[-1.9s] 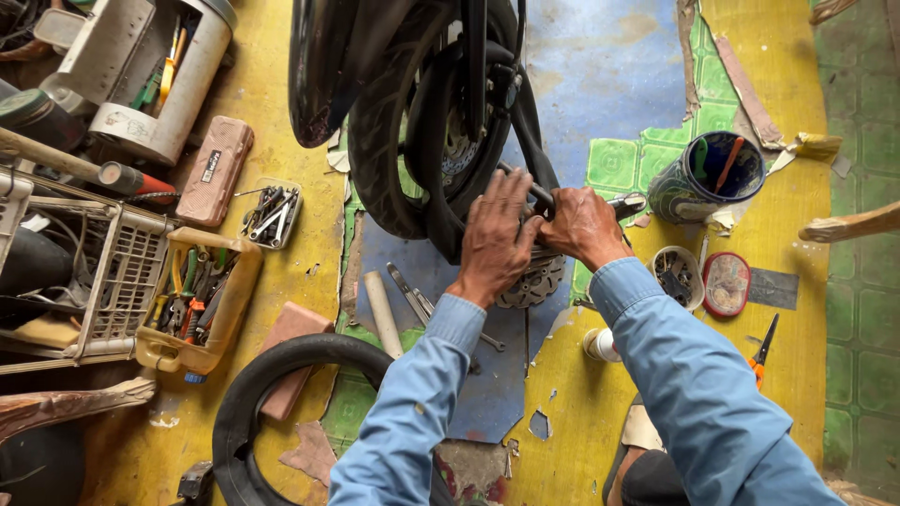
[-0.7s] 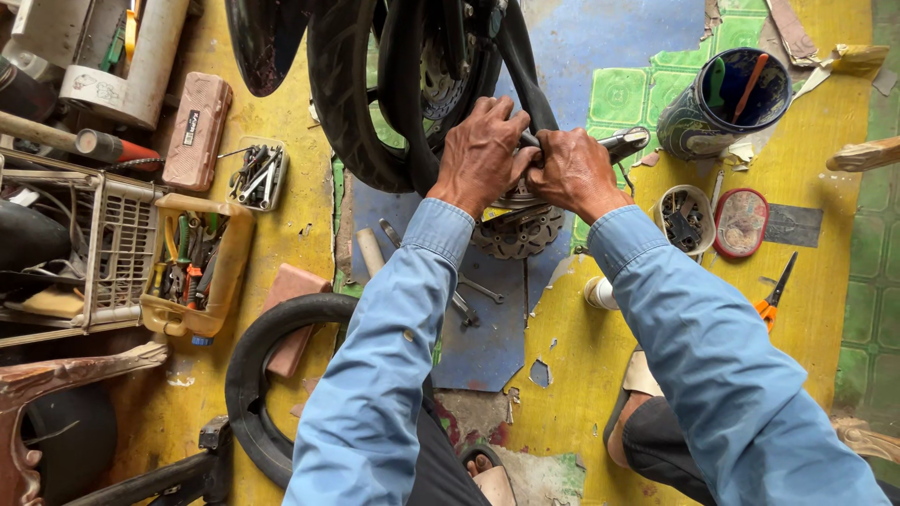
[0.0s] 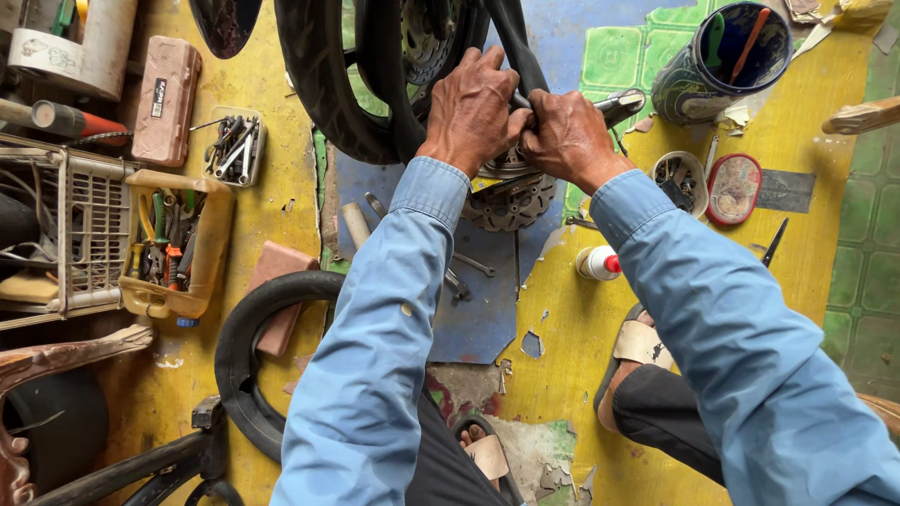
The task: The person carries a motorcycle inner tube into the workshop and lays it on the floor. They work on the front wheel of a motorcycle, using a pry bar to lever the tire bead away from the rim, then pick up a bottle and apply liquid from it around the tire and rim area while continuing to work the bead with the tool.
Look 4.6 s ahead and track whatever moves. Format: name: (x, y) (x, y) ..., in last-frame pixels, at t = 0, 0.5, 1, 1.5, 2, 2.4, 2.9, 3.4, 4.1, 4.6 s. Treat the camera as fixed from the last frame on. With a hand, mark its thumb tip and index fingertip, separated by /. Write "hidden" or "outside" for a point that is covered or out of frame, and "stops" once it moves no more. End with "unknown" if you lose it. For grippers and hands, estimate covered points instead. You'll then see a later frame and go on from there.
left hand: (524, 113)/(505, 94) (525, 115)/(502, 92) (525, 115)/(504, 89) (526, 116)/(508, 88) stops

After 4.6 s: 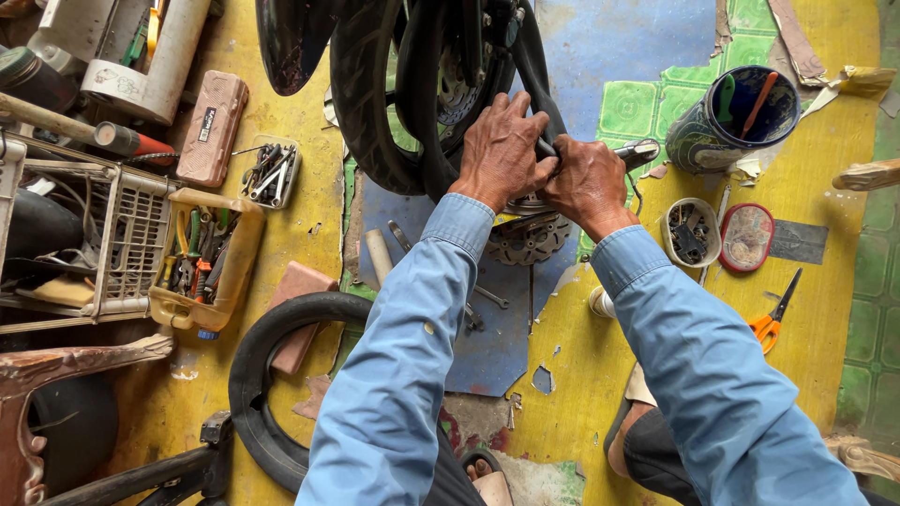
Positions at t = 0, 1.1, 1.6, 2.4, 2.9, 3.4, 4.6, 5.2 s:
white squeeze bottle with red cap: (599, 301) (599, 301) (599, 301) (552, 289) (557, 277) (558, 273) (615, 299) (616, 301)
dark metal lever bar: (547, 149) (562, 160) (568, 167) (561, 161) stops
left hand: (551, 164)/(536, 131) (565, 173)/(534, 137) stops
right hand: (540, 168)/(559, 160) (570, 216)/(600, 198) (579, 306)/(646, 303) (530, 295)/(552, 280) (535, 280)/(557, 277) (538, 278)/(554, 283) (590, 292)/(626, 276) (610, 246)/(594, 249)

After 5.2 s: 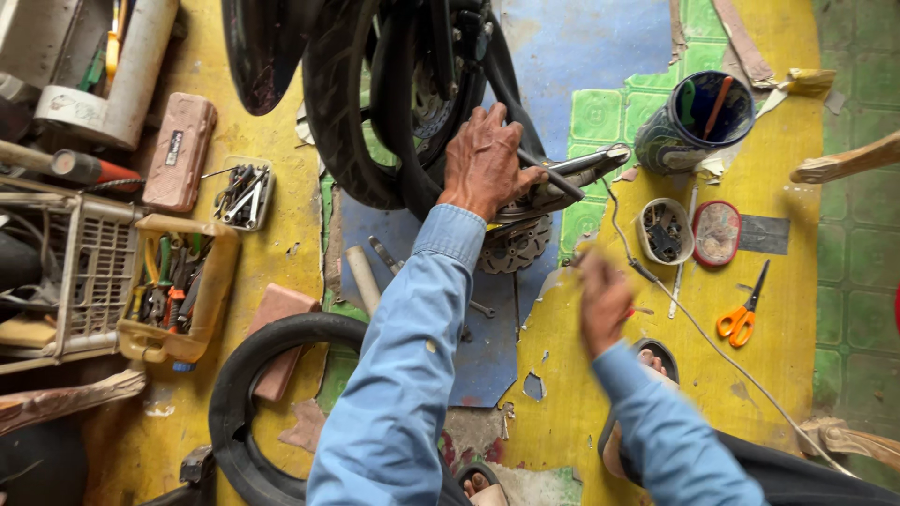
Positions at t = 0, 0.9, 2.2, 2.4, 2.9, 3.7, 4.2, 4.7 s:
dark metal lever bar: (541, 169) (529, 146) (505, 145) (504, 145) (506, 143) (510, 142) stops
left hand: (544, 179)/(511, 146) (516, 152)/(511, 148) (439, 207)/(415, 188) (429, 200)/(421, 194) (399, 193)/(428, 180) (420, 198)/(423, 217) (409, 187)/(417, 229) (397, 187)/(405, 230)
right hand: (591, 251)/(577, 255) (535, 139)/(549, 175) (494, 149)/(535, 173) (495, 150)/(530, 171) (495, 155)/(532, 170) (498, 156)/(538, 171) (503, 152)/(543, 168) (507, 151)/(541, 162)

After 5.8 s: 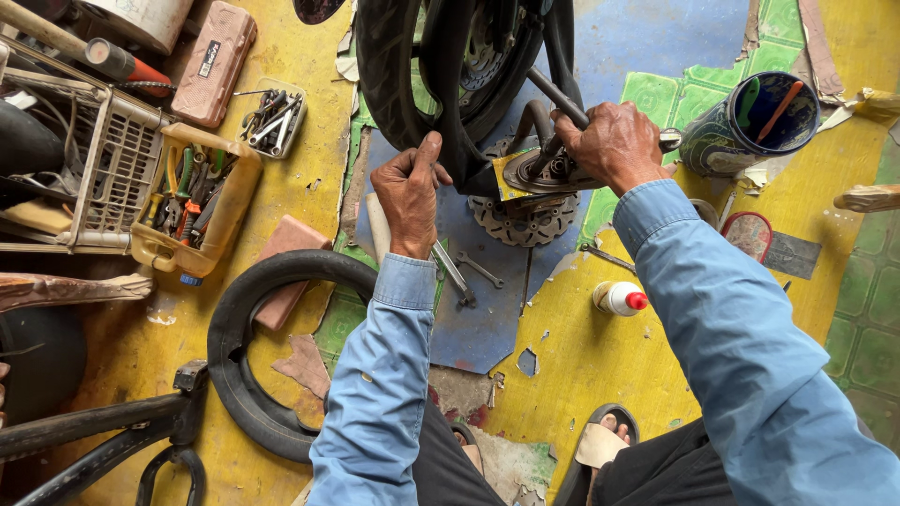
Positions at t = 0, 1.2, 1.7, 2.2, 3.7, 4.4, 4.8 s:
left hand: (435, 136)/(434, 183) (428, 128)/(428, 177) (395, 124)/(409, 165) (393, 122)/(404, 166) (393, 124)/(423, 140) (417, 130)/(429, 138) (422, 129)/(434, 138)

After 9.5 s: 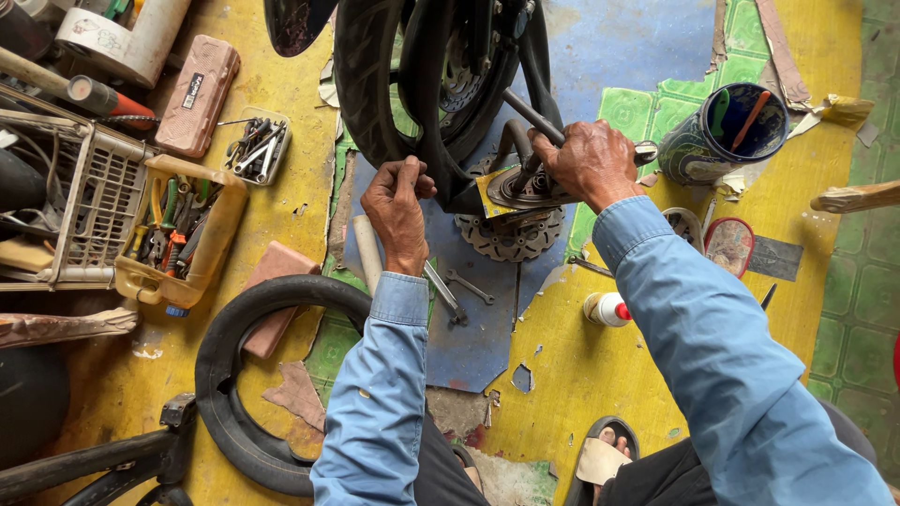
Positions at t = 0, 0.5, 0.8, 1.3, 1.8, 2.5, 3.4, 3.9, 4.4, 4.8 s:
white squeeze bottle with red cap: (607, 309) (607, 309) (607, 309) (607, 309) (607, 309) (607, 309) (607, 309) (607, 309) (610, 305) (563, 280)
dark metal lever bar: (543, 126) (543, 126) (542, 125) (544, 126) (544, 126) (543, 124) (544, 128) (561, 148) stops
left hand: (410, 159)/(422, 170) (412, 159)/(423, 170) (414, 159)/(426, 168) (416, 158)/(425, 168) (419, 159)/(429, 170) (418, 159)/(428, 170) (548, 139)/(536, 92) (550, 139)/(531, 110) (542, 145)/(523, 124) (547, 143)/(527, 119)
right hand: (531, 140)/(566, 154) (531, 139)/(565, 155) (531, 138)/(566, 154) (532, 137)/(566, 154) (534, 138)/(567, 153) (530, 138)/(565, 154) (530, 143)/(557, 145) (548, 229)/(567, 213) (574, 300)/(635, 293) (536, 291)/(563, 267)

